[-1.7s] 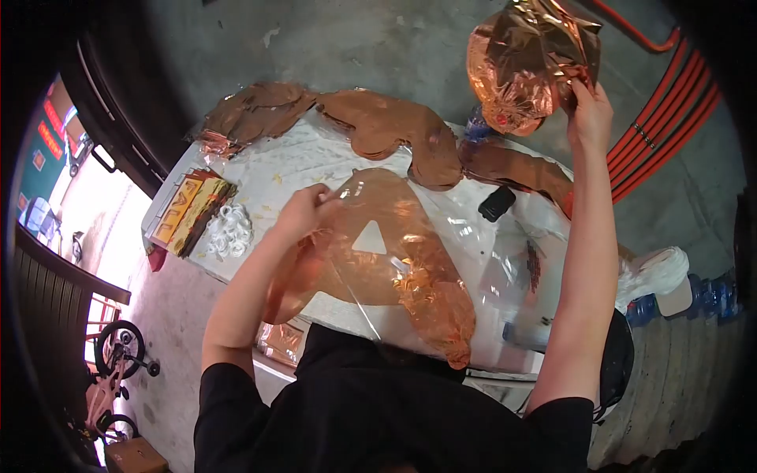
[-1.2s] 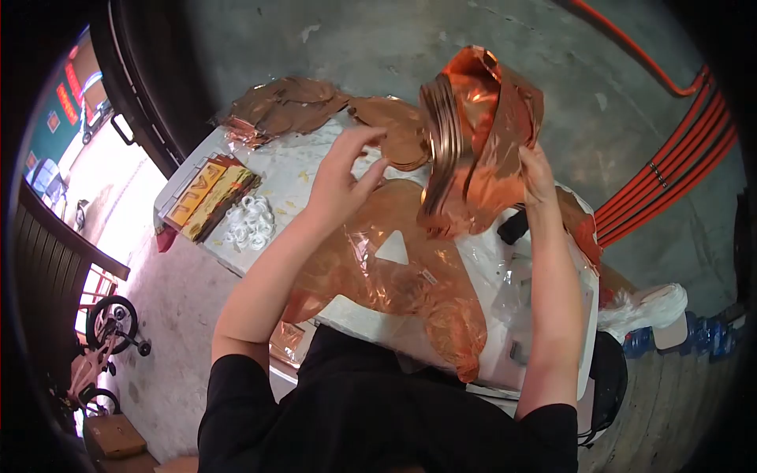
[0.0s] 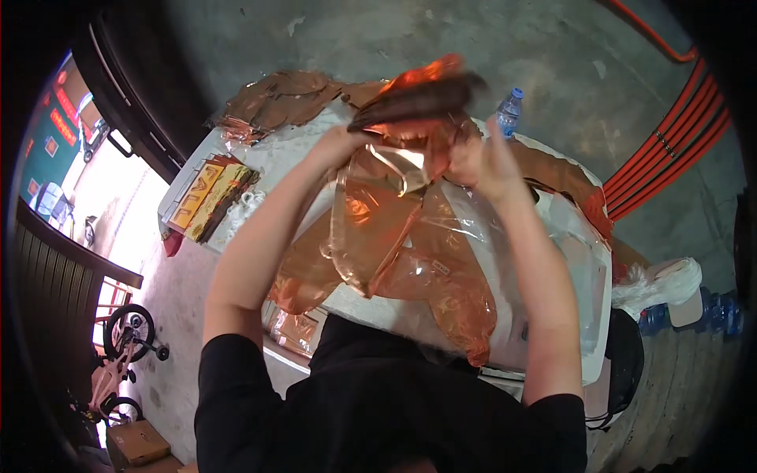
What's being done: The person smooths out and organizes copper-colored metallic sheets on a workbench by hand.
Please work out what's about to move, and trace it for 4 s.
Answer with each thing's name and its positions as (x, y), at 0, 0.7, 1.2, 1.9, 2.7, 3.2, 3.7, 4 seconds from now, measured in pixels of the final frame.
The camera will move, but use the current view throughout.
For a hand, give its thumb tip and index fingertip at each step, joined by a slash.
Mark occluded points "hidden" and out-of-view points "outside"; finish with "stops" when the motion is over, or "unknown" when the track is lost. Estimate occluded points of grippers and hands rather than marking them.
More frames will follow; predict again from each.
stack of copper foil letter balloons: (396, 166) (375, 206) (382, 209) (388, 207) (423, 214) (423, 216) (419, 174) (432, 124)
left hand: (379, 141)/(379, 142) (347, 162)/(367, 172) (334, 156)/(368, 162) (355, 168)/(375, 173) (359, 184)/(367, 174) (363, 182)/(363, 173) (335, 159)/(337, 150) (337, 157)/(345, 165)
right hand: (486, 119)/(454, 135) (378, 176)/(389, 149) (353, 199)/(364, 168) (399, 166)/(401, 147) (488, 196)/(490, 175) (488, 198)/(489, 193) (503, 146)/(505, 141) (483, 74)/(483, 61)

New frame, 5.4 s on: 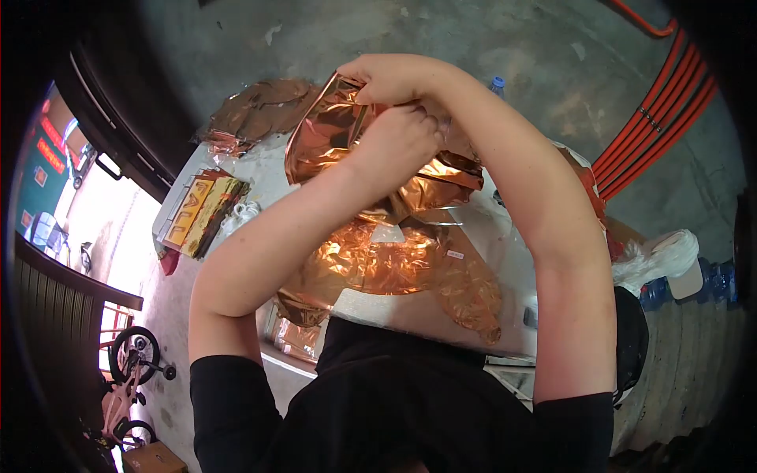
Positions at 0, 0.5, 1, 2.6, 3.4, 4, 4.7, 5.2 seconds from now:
stack of copper foil letter balloons: (367, 140) (322, 138) (330, 98) (280, 95) (286, 130) (279, 125) (283, 128) (289, 133)
left hand: (416, 146)/(419, 138) (301, 68)/(304, 56) (243, 14)/outside (246, 51)/(240, 37) (235, 154)/(232, 130) (300, 192)/(297, 167) (295, 185)/(295, 166) (300, 212)/(299, 198)
right hand: (358, 101)/(341, 97) (449, 83)/(456, 41) (387, 132)/(382, 108) (302, 106)/(302, 105) (324, 134)/(324, 132) (322, 124)/(324, 121) (326, 124)/(333, 99) (329, 147)/(332, 120)

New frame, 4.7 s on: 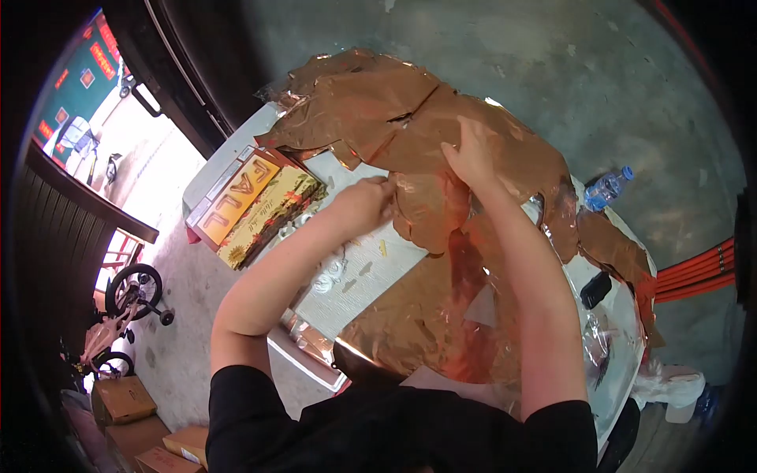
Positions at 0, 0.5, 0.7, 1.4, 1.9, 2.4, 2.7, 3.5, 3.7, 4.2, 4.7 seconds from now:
clear plastic wrapper: (491, 313) (491, 313) (491, 313) (552, 314) (475, 282) (352, 264) (190, 305) hidden hidden hidden hidden
left hand: (391, 213)/(395, 186) (397, 266)/(400, 244) (403, 315)/(411, 289) (414, 328)/(422, 292) (462, 454)/(486, 318) (300, 360)/(294, 295) (168, 345)/(173, 337) (364, 315)/(368, 306) (400, 310)/(401, 298) (341, 347)/(344, 348) (333, 350)/(343, 338)
right hand: (444, 144)/(462, 115) (454, 189)/(465, 153) (499, 260)/(508, 222) (618, 279)/(617, 260) (524, 343)/(530, 330) (365, 416)/(346, 398) (434, 348)/(428, 323) (439, 319)/(450, 281) (439, 319)/(450, 280) (445, 315)/(455, 278) (444, 314)/(457, 272)

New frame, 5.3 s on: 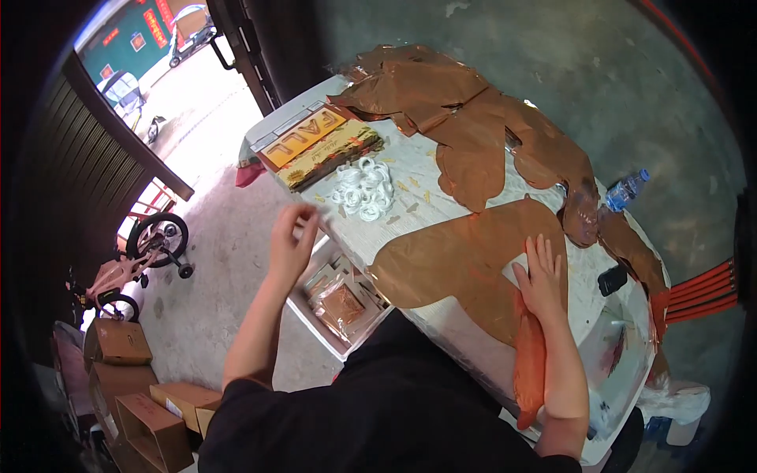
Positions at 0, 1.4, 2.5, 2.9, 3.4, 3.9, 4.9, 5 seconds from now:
left hand: (314, 221)/(312, 209) (409, 210)/(412, 202) (356, 153)/(356, 145) (438, 200)/(439, 189) (485, 221)/(482, 177) (488, 228)/(497, 187) (482, 193)/(487, 173) (481, 192)/(486, 173)

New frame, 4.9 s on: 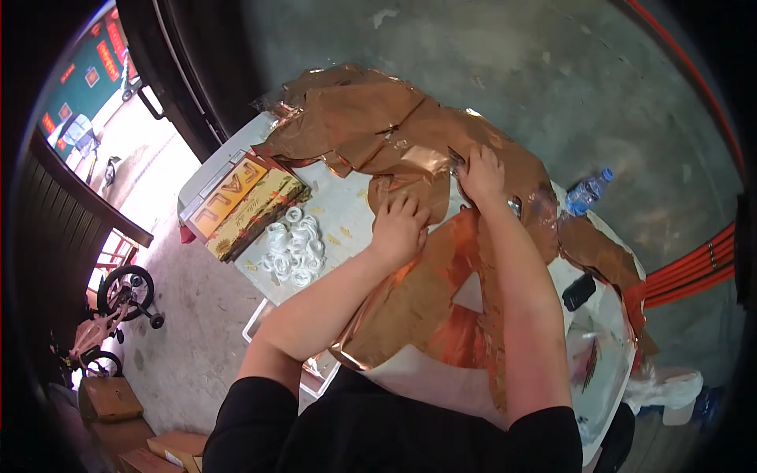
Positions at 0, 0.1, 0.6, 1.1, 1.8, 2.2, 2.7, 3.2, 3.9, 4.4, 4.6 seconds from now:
single copper foil letter balloon: (511, 168) (511, 168) (499, 165) (501, 174) (551, 144) (482, 250) (461, 310) (456, 312) (467, 300) stops
left hand: (422, 230)/(426, 207) (421, 229)/(425, 207) (420, 226)/(424, 205) (420, 226)/(423, 204) (421, 228)/(423, 208) (429, 228)/(432, 197) (423, 310)/(438, 282) (417, 312)/(432, 278) (460, 272)/(467, 262) stops
right hand: (459, 165)/(474, 149) (460, 164)/(474, 151) (474, 150)/(478, 154) (482, 149)/(492, 160) (568, 109)/(566, 105) (484, 282)/(476, 276) (462, 350)/(455, 330) (442, 355)/(447, 314) (436, 351)/(442, 308) (482, 341)/(487, 309) (555, 353)/(563, 333)

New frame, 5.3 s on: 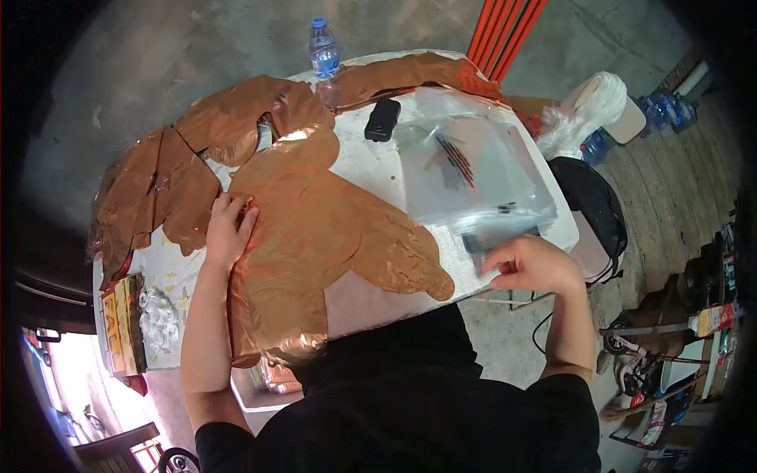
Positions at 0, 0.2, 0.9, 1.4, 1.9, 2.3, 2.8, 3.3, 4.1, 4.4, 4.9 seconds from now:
black smartphone: (497, 240) (497, 240) (497, 240) (497, 240) (492, 232) (489, 230) (493, 238) (492, 246) (491, 243) (492, 240) (499, 223)
stack of clear plastic bags: (471, 171) (471, 171) (472, 171) (474, 168) (474, 163) (474, 162) stops
left hand: (255, 211)/(248, 200) (249, 208)/(244, 196) (434, 246)/(459, 201) (449, 226)/(467, 199) (457, 206)/(465, 195) (462, 199)/(467, 190) (458, 199)/(467, 190) (455, 203)/(466, 193) stops
right hand: (499, 286)/(498, 273) (513, 264)/(511, 241) (481, 248)/(482, 229) (486, 219)/(491, 217) (501, 253)/(517, 243) (488, 254)/(497, 228) (474, 264)/(486, 216) (493, 275)/(498, 221) (493, 273)/(495, 223) (493, 267)/(503, 222) (501, 246)/(521, 237)

